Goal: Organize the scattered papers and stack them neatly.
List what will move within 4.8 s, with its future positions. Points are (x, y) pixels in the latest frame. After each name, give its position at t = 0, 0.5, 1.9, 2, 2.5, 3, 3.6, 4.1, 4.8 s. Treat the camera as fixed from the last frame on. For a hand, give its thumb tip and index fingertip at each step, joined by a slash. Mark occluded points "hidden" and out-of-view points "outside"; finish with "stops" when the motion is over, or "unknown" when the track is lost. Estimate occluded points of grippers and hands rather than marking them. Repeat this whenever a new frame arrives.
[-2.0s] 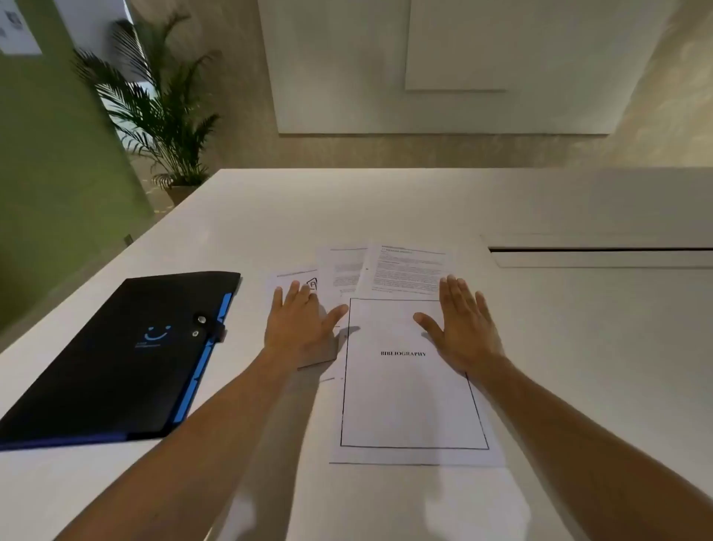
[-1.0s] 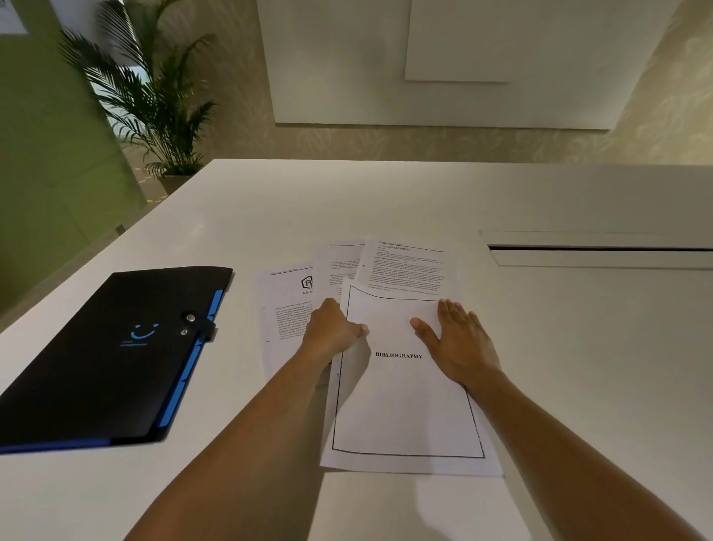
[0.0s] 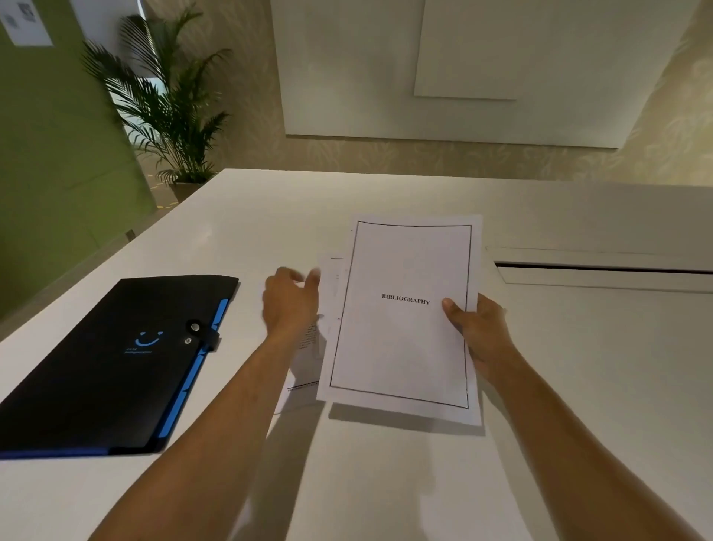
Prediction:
stack of white printed papers: (403, 307) (386, 324) (405, 317) (402, 318) (397, 300) (396, 200) (368, 244) (373, 239) (369, 211)
left hand: (316, 268)/(302, 278) (318, 305)/(273, 297) (343, 287)/(337, 291) (351, 292)/(342, 289) (357, 301)/(344, 276) (344, 215)/(318, 181) (329, 231)/(307, 205) (336, 224)/(331, 218) (320, 220)/(317, 210)
right hand: (445, 301)/(444, 293) (432, 315)/(435, 315) (452, 306)/(461, 301) (450, 314)/(467, 304) (435, 296)/(460, 289) (434, 217)/(441, 202) (416, 257)/(427, 229) (413, 255)/(419, 228) (425, 262)/(437, 255)

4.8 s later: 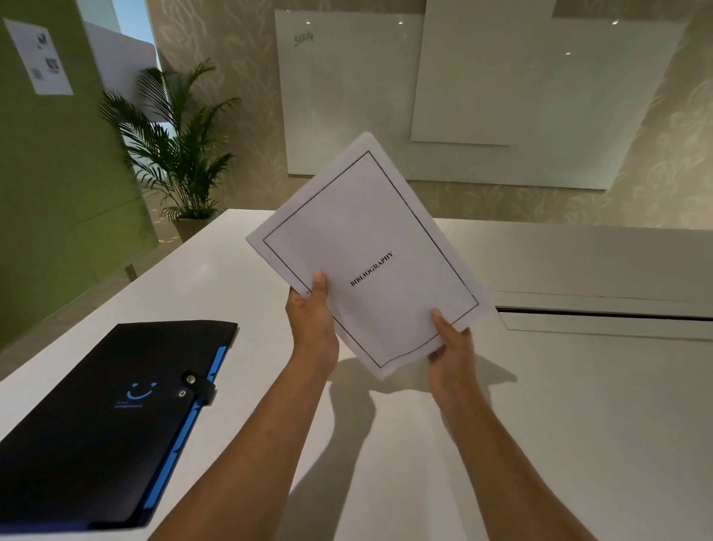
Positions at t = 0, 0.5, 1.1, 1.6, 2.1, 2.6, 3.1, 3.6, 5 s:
stack of white printed papers: (372, 263) (392, 291) (368, 323) (365, 307) (367, 316) (387, 282) (357, 269) (358, 291) (340, 395)
left hand: (323, 273)/(321, 262) (312, 293)/(305, 279) (301, 302)/(289, 288) (297, 294)/(287, 283) (306, 315)/(295, 297) (301, 308)/(295, 311) (325, 281)/(313, 267) (323, 274)/(319, 258) (305, 377)/(286, 362)
right hand: (428, 313)/(439, 304) (455, 306)/(455, 298) (435, 320)/(446, 302) (436, 305)/(449, 289) (433, 323)/(438, 305) (449, 309)/(458, 294) (398, 332)/(411, 311) (407, 287)/(416, 261) (389, 394)/(405, 372)

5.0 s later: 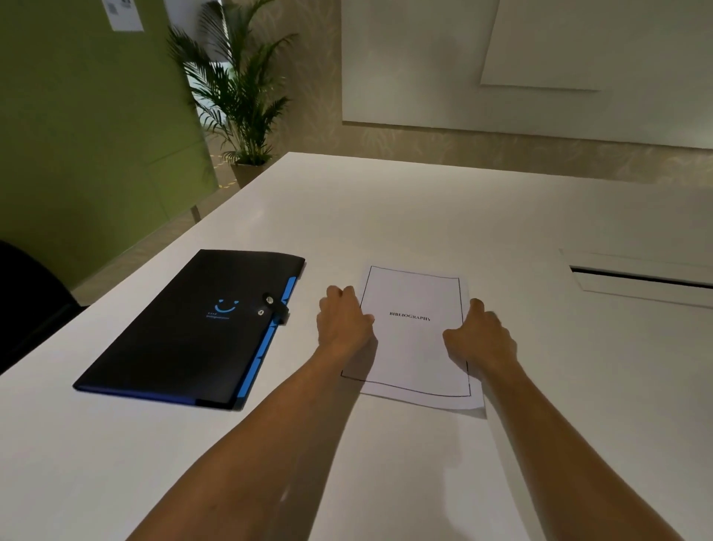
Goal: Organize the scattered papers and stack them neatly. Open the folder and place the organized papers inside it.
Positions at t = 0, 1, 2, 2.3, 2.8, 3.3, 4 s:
stack of white printed papers: (411, 328) (425, 323) stops
black and blue folder: (200, 321) (200, 319) (274, 286) (288, 277) (290, 272) (293, 273) (290, 292)
left hand: (370, 311)/(353, 296) (269, 323)/(253, 315) (336, 278)/(337, 260) (328, 242)/(294, 235) (332, 278)/(290, 228) (314, 269)/(303, 240) (336, 292)/(330, 298)
right hand: (453, 336)/(470, 318) (274, 303)/(283, 295) (361, 270)/(357, 266) (367, 268)/(361, 265) (368, 258)/(363, 256) (370, 259)/(366, 254) (441, 296)/(466, 289)

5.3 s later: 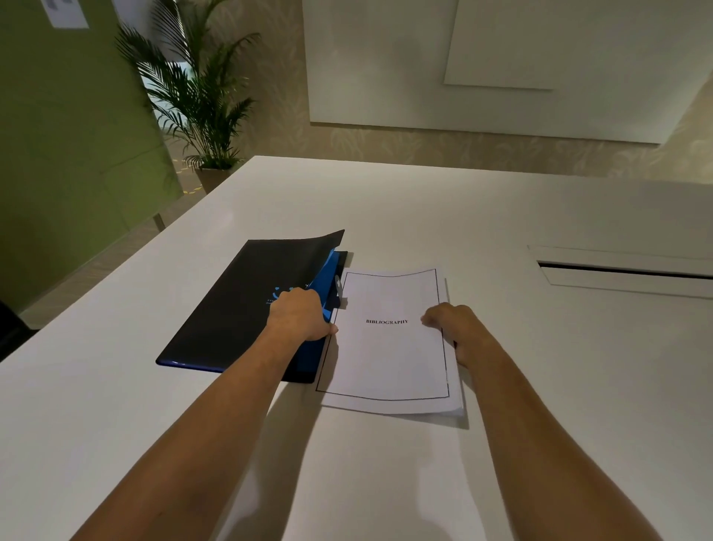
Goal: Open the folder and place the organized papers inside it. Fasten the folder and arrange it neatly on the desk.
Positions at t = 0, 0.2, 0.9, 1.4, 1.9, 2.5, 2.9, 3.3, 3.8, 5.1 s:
stack of white printed papers: (389, 332) (387, 332) (412, 258) (420, 267) (400, 296) (411, 332) hidden hidden hidden hidden
black and blue folder: (258, 306) (259, 306) (261, 304) (272, 301) (302, 300) (346, 304) (358, 305) (369, 310) (369, 309) (378, 310)
left hand: (336, 324)/(308, 312) (338, 323)/(309, 314) (313, 307)/(313, 303) (320, 303)/(320, 293) (356, 295)/(353, 300) (394, 290)/(393, 293) (407, 287)/(406, 288) (438, 315)/(433, 287) (414, 317)/(410, 294) (340, 292)/(310, 281)
right hand: (425, 324)/(429, 325) (431, 326)/(436, 311) (463, 263)/(464, 240) (464, 277)/(463, 259) (415, 287)/(426, 267) (396, 270)/(393, 281) unknown

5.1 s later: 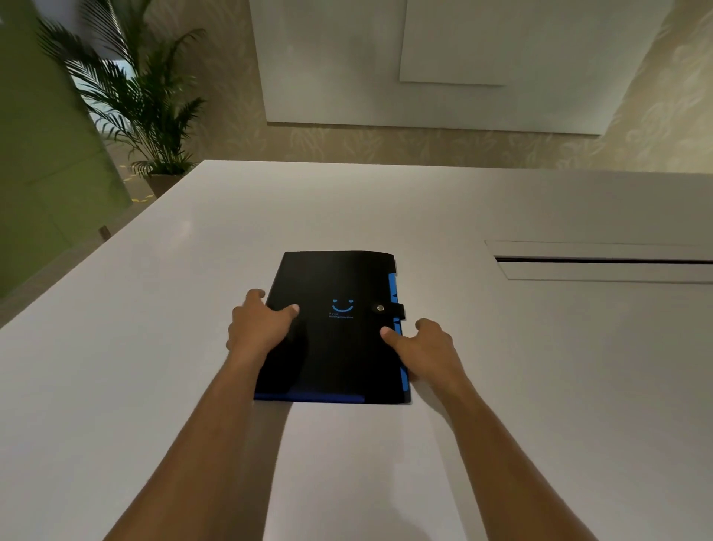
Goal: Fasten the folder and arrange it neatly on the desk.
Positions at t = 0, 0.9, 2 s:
black and blue folder: (336, 321) (413, 241) (417, 221)
left hand: (295, 305)/(263, 296) (371, 249)/(365, 236) (392, 234)/(369, 237)
right hand: (383, 327)/(405, 335) (454, 277)/(460, 257) (452, 240)/(464, 244)

